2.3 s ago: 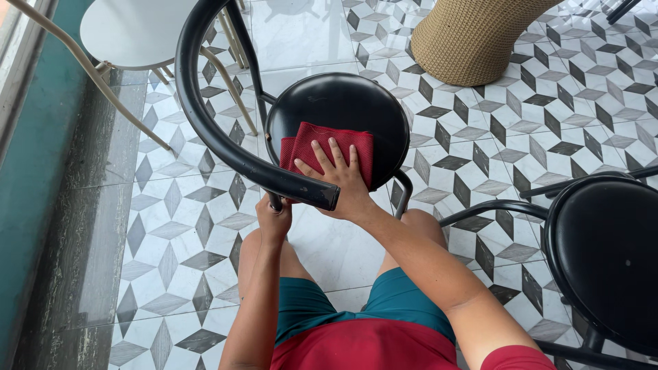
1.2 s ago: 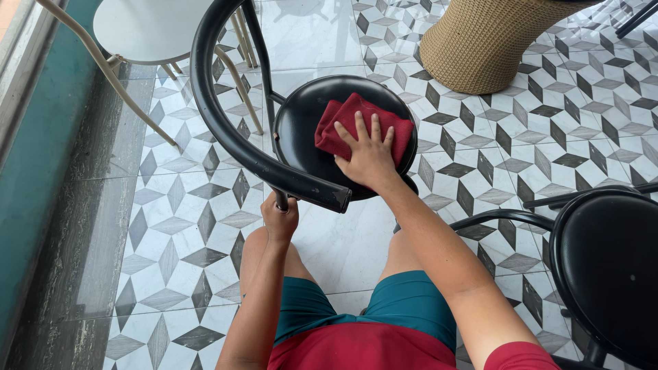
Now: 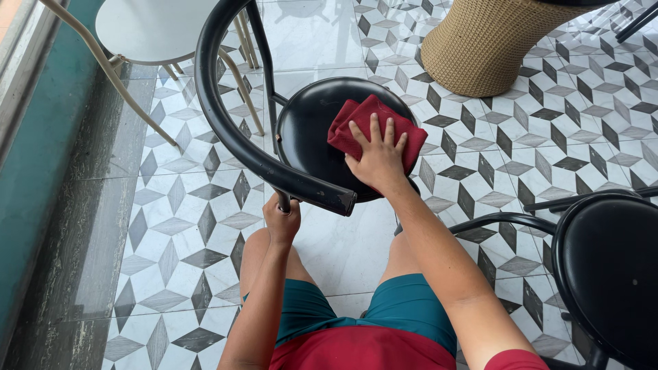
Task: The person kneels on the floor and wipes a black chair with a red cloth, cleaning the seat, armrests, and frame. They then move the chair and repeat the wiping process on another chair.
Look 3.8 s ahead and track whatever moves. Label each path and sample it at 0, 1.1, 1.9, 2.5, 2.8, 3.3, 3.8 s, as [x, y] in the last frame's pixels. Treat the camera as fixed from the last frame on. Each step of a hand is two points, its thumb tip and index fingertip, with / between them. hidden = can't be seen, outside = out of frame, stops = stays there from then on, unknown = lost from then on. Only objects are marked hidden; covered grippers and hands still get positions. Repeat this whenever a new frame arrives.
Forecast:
red cloth: [376, 132] [373, 110] [372, 147] [384, 164] [406, 171] [407, 193] [401, 232]
black chair with curved backrest: [343, 138] [347, 140] [345, 140] [348, 139] [340, 143] [362, 131] [381, 132]
left hand: [290, 200]/[296, 201] [293, 202]/[295, 205] [293, 203]/[298, 201] [291, 201]/[292, 205] [286, 196]/[284, 191] [347, 213]/[337, 208] [393, 161]/[384, 139]
right hand: [346, 159]/[350, 122] [347, 128]/[350, 97] [353, 183]/[348, 147] [357, 189]/[364, 161] [398, 180]/[414, 152] [392, 193]/[410, 191] [398, 223]/[407, 224]

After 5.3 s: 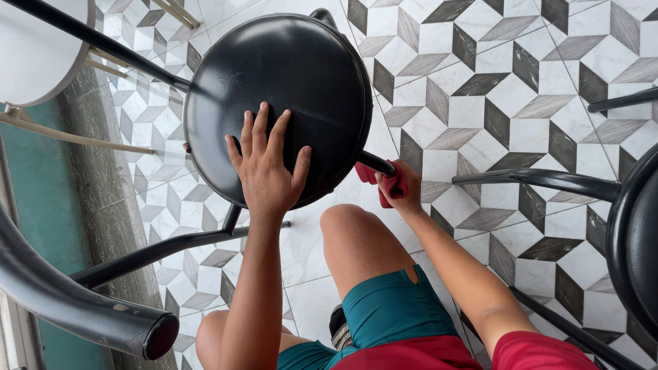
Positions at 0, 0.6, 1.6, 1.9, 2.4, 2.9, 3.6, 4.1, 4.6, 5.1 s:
red cloth: [382, 181] [388, 179] [379, 138] [373, 145] [317, 279] [384, 227] [368, 144] [386, 146] [385, 162] [377, 163]
black chair with curved backrest: [279, 113] [274, 112] [275, 104] [270, 99] [275, 164] [271, 185] [262, 187] [278, 176] [277, 190] [272, 199]
left hand: [307, 147]/[286, 115] [303, 146]/[281, 114] [322, 147]/[287, 121] [313, 148]/[276, 113] [258, 206]/[210, 167] [242, 225]/[204, 185] [259, 198]/[222, 170] unknown
right hand: [376, 171]/[385, 169] [379, 173]/[388, 169] [363, 138]/[373, 127] [357, 146]/[369, 129] [307, 287]/[306, 261] [396, 219]/[385, 206] [353, 173]/[353, 141] [373, 159]/[385, 141] [375, 166]/[382, 149] [365, 163]/[378, 154]

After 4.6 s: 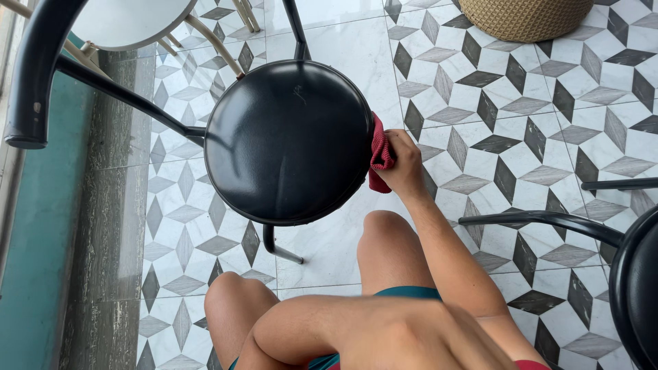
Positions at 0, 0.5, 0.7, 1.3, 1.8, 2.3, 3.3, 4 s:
red cloth: [379, 152] [373, 154] [374, 156] [378, 162] [397, 186] [389, 173] [386, 177] [374, 156]
black chair with curved backrest: [289, 142] [283, 144] [285, 143] [299, 133] [305, 128] [305, 130] [301, 136] [281, 143]
left hand: outside [354, 146]/[342, 107] [359, 156]/[342, 109] [362, 161]/[352, 110] [365, 160]/[356, 110] [365, 161]/[357, 111] [365, 164]/[354, 115] [354, 158]/[338, 115]
right hand: [370, 153]/[380, 141] [363, 151]/[376, 146] [363, 153]/[375, 148] [367, 158]/[381, 157] [382, 187]/[390, 178] [376, 172]/[379, 160] [376, 176]/[383, 173] [358, 158]/[371, 149]

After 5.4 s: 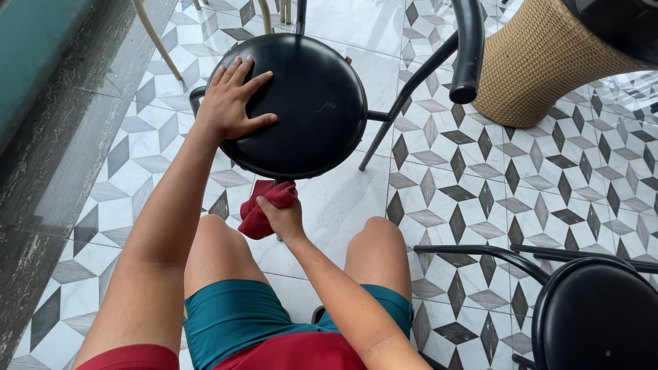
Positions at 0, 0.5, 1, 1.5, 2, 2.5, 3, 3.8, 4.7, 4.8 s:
red cloth: [264, 207] [270, 238] [398, 186] [386, 158] [374, 126] [378, 202] [396, 117] [391, 173] [378, 192] [376, 194]
black chair with curved backrest: [288, 106] [294, 128] [294, 128] [299, 123] [296, 119] [298, 123] [304, 125] [321, 120] [330, 127] [330, 125]
left hand: [278, 118]/[269, 72] [267, 142]/[268, 88] [340, 140]/[327, 94] [347, 125]/[337, 91] [336, 112]/[335, 92] [337, 114]/[333, 94] [340, 119]/[336, 100] [350, 124]/[340, 102] [350, 130]/[343, 107] [349, 129]/[343, 106]
right hand: [258, 198]/[265, 201] [269, 237]/[267, 227] [390, 184]/[408, 173] [368, 166]/[387, 147] [344, 142]/[357, 115] [391, 204]/[392, 195] [385, 139]/[388, 148] [379, 168]/[387, 168] [372, 183]/[376, 186] [370, 185]/[374, 188]

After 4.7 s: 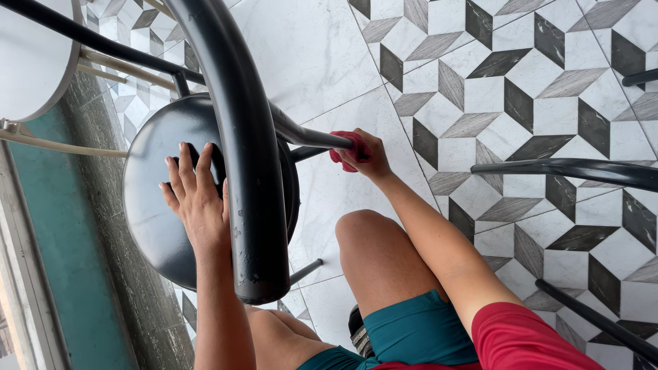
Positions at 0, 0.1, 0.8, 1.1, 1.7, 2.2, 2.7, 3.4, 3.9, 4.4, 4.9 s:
red cloth: [350, 149] [352, 149] [364, 146] [339, 145] [258, 186] [3, 21] [153, 213] [267, 117] [258, 131] [262, 144] [245, 296]
black chair with curved backrest: [212, 191] [211, 189] [204, 199] [187, 206] [167, 235] [176, 235] [186, 221] [204, 209] [184, 218] [154, 228] [129, 232]
left hand: [229, 174]/[208, 146] [228, 173]/[207, 145] [237, 181]/[201, 152] [231, 176]/[194, 150] [205, 184]/[156, 158] [206, 197]/[163, 173] [215, 194]/[169, 166] [235, 308]/[210, 302] [211, 326]/[175, 324] [188, 264]/[134, 271] [119, 231]/[66, 229]
right hand: [334, 148]/[342, 144] [337, 147]/[345, 144] [345, 152]/[353, 149] [328, 143]/[334, 139] [262, 238]/[229, 179] [92, 75]/outside [190, 273]/[134, 144] [255, 112]/[267, 97] [248, 127]/[261, 110] [254, 145]/[269, 131] [225, 306]/[215, 271]

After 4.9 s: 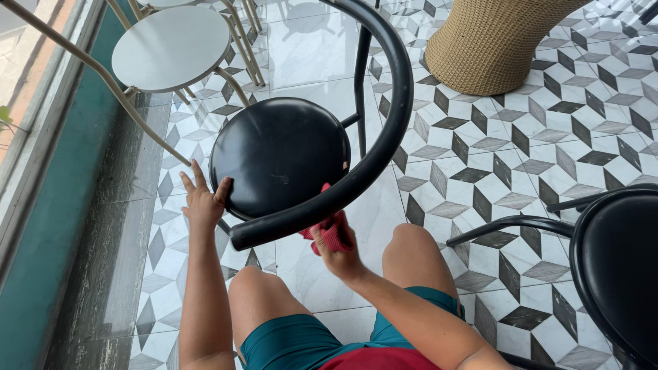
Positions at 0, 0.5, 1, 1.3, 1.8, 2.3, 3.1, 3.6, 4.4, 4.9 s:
red cloth: [329, 230] [250, 254] [305, 237] [309, 147] [342, 213] [402, 114] [369, 169] [369, 202] [370, 229] [368, 205]
black chair with curved backrest: [280, 161] [276, 173] [273, 176] [273, 176] [274, 175] [275, 172] [289, 166] [287, 168] [289, 172] [289, 175]
left hand: [230, 177]/[193, 161] [208, 157]/[183, 157] [189, 246]/[196, 242] [270, 277]/[274, 281] [307, 199]/[307, 192] [326, 180]/[312, 160] [334, 181]/[322, 161] [331, 188]/[317, 166] [328, 197]/[318, 172] [328, 196]/[319, 171]
right hand: [313, 231]/[320, 204] [243, 291]/[238, 272] [306, 248]/[303, 235] [320, 157]/[315, 139] [348, 237]/[340, 219] [393, 140]/[387, 131] [356, 169]/[363, 165] [360, 199]/[365, 198] [363, 228]/[368, 225] [363, 205]/[368, 205]

